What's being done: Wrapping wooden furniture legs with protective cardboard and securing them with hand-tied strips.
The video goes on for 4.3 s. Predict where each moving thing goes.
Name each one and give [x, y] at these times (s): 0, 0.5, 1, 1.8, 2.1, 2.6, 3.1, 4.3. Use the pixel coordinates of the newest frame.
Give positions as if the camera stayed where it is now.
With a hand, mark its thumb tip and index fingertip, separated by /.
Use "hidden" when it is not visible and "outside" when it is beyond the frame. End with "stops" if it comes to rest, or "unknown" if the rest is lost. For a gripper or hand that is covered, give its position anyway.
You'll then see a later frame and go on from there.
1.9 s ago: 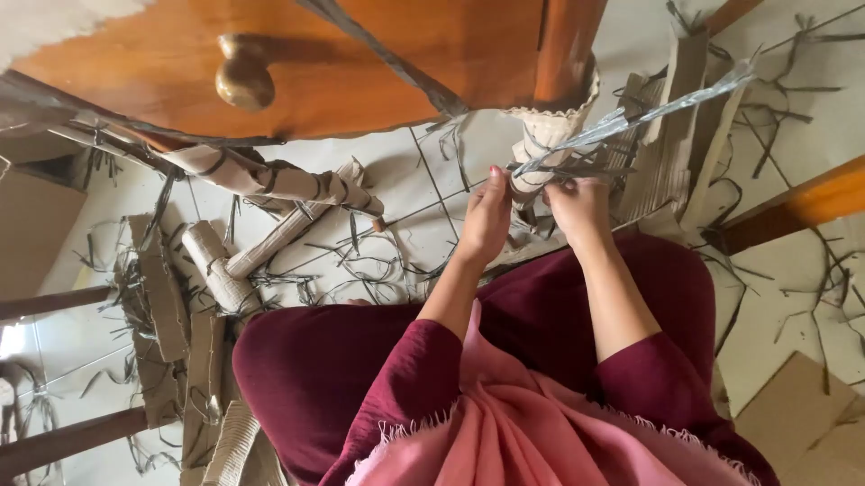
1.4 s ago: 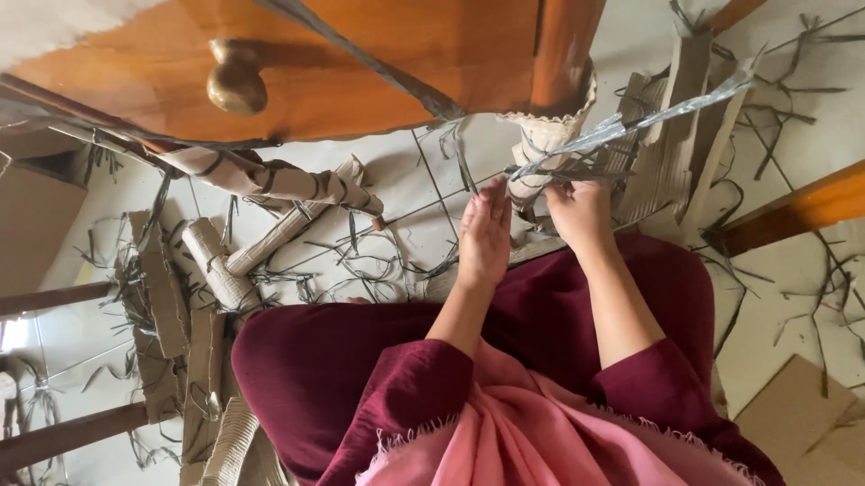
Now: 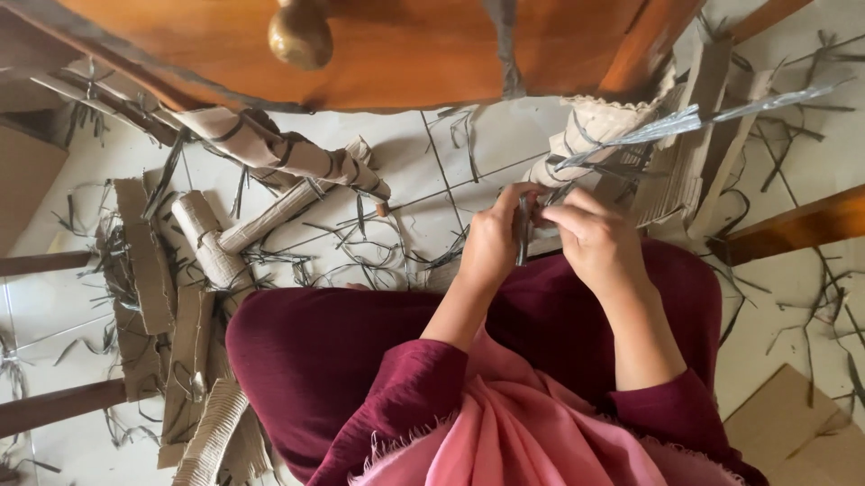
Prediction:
grey plastic tie strip: [527, 219] [537, 211] [519, 209] [554, 192] [549, 208] [551, 204] [549, 200] [545, 210]
left hand: [530, 201]/[544, 188] [505, 199]/[502, 179] [464, 194]/[469, 193] [544, 186]/[550, 199] [553, 198]/[549, 193] [546, 199]/[545, 196] [545, 209]/[540, 196] [512, 185]/[518, 194]
right hand: [558, 208]/[540, 217] [554, 215]/[552, 216] [561, 219]/[559, 212] [584, 202]/[580, 194] [560, 221]/[559, 220] [568, 197]/[565, 192] [549, 195]/[554, 185] [577, 192]/[579, 189]

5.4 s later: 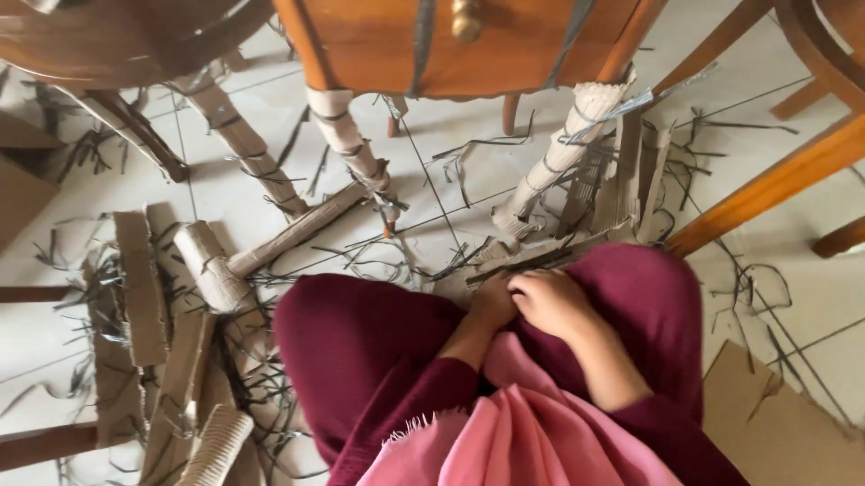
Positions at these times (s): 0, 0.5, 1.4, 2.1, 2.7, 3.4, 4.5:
grey plastic tie strip: hidden hidden [541, 228] [503, 221] [497, 211] [498, 224] [503, 220]
left hand: [518, 292]/[519, 284] [578, 300]/[575, 305] [470, 248]/[469, 243] [499, 231]/[486, 218] [480, 186]/[492, 179] [467, 208]/[479, 214] [502, 223]/[508, 219]
right hand: [517, 298]/[511, 291] [615, 277]/[601, 269] [539, 235]/[543, 222] [524, 205]/[523, 209] [521, 213]/[521, 220] [516, 220]/[514, 217] [510, 226]/[507, 225]

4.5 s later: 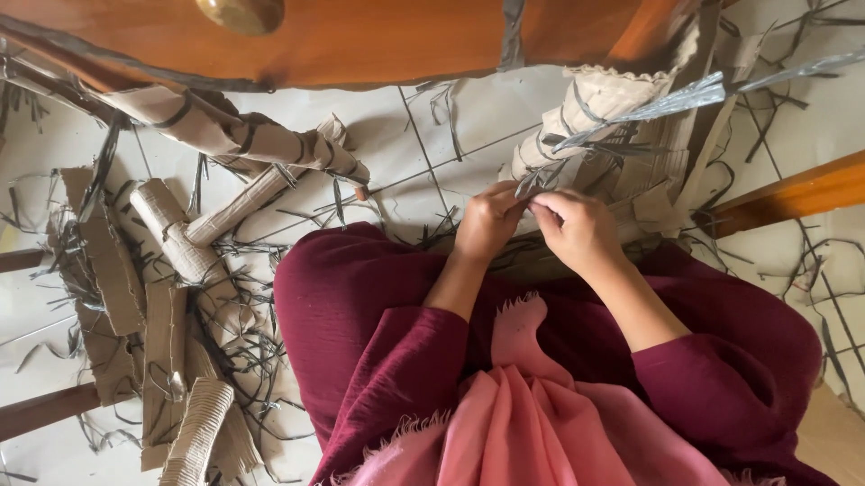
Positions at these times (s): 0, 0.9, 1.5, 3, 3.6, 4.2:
right hand: [537, 204]/[532, 203] [537, 188]/[541, 189] [525, 189]/[544, 182] [561, 194]/[558, 193] [542, 213]/[539, 209] [534, 190]/[540, 183]

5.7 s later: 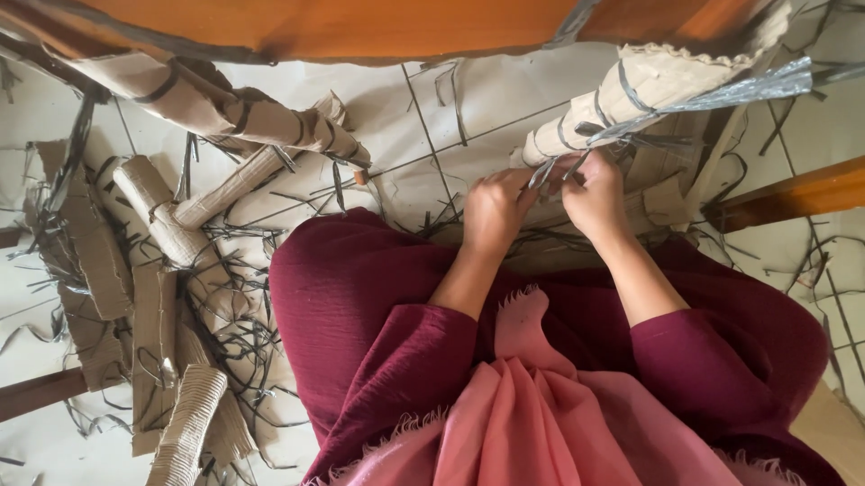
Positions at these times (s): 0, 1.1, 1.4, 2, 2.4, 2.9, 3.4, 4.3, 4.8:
grey plastic tie strip: hidden hidden hidden hidden hidden [615, 151] [573, 165] [545, 172] [544, 176]
left hand: [534, 186]/[537, 179] [513, 185]/[515, 178] [516, 189]/[518, 182] [516, 195]/[516, 187] [515, 187]/[517, 167] [511, 191]/[499, 160] [554, 175]/[523, 163] [548, 178]/[528, 151] [544, 171]/[527, 155]
right hand: [566, 174]/[549, 179] [616, 166]/[612, 157] [609, 179]/[609, 184] [599, 128]/[609, 104] [619, 120]/[625, 103] [611, 130]/[611, 123] [603, 148]/[605, 143] [548, 169]/[541, 167] [556, 180]/[544, 179]

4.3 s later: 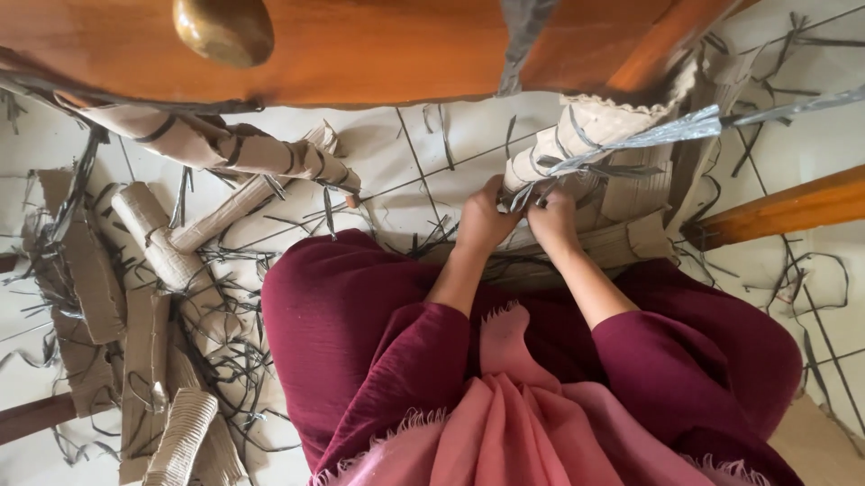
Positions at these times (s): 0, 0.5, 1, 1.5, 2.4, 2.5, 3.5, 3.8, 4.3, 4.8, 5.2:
left hand: [527, 205]/[508, 179] [523, 199]/[507, 183] [500, 198]/[504, 170] [506, 213]/[504, 214] [532, 236]/[529, 233] [534, 236]/[531, 233] [535, 216]/[528, 210] [535, 211]/[538, 207] [529, 220]/[536, 217] [532, 228]/[538, 226] [516, 224]/[518, 225]
right hand: [527, 197]/[520, 195] [534, 207]/[523, 206] [511, 204]/[515, 198] [512, 202]/[529, 206] [529, 201]/[537, 201] [531, 198]/[535, 195] [540, 217]/[541, 212] [552, 202]/[551, 191] [536, 209]/[530, 205] [524, 200]/[538, 195] [543, 195]/[545, 195]

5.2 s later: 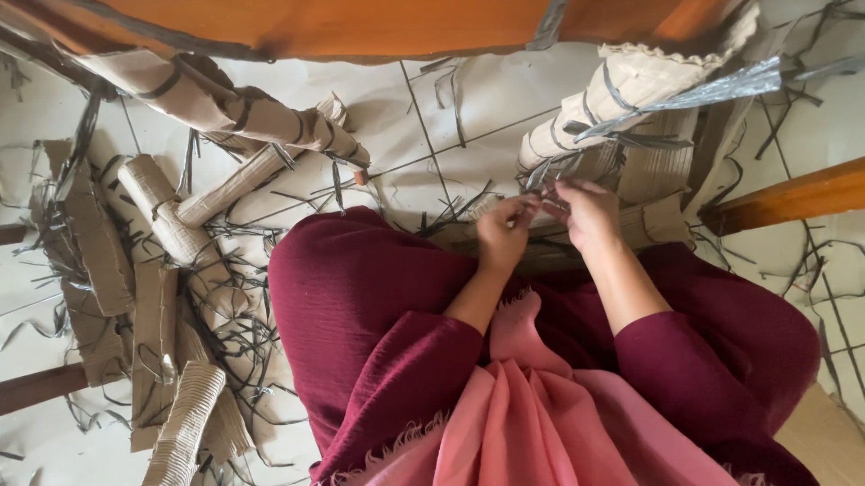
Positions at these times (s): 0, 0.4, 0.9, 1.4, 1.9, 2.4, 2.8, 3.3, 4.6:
left hand: [530, 210]/[532, 211] [495, 182]/[497, 177] [507, 190]/[511, 188] [535, 188]/[525, 196] [537, 191]/[532, 188] [543, 190]/[538, 183] [544, 191]/[540, 183] [531, 187]/[528, 197] [536, 200]/[532, 197]
right hand: [558, 181]/[561, 180] [559, 180]/[562, 189] [582, 171]/[570, 176] [579, 175]/[571, 178] [561, 190]/[560, 190] [547, 214]/[543, 213] [566, 179]/[579, 162] [546, 192]/[546, 182] [552, 197]/[561, 178]

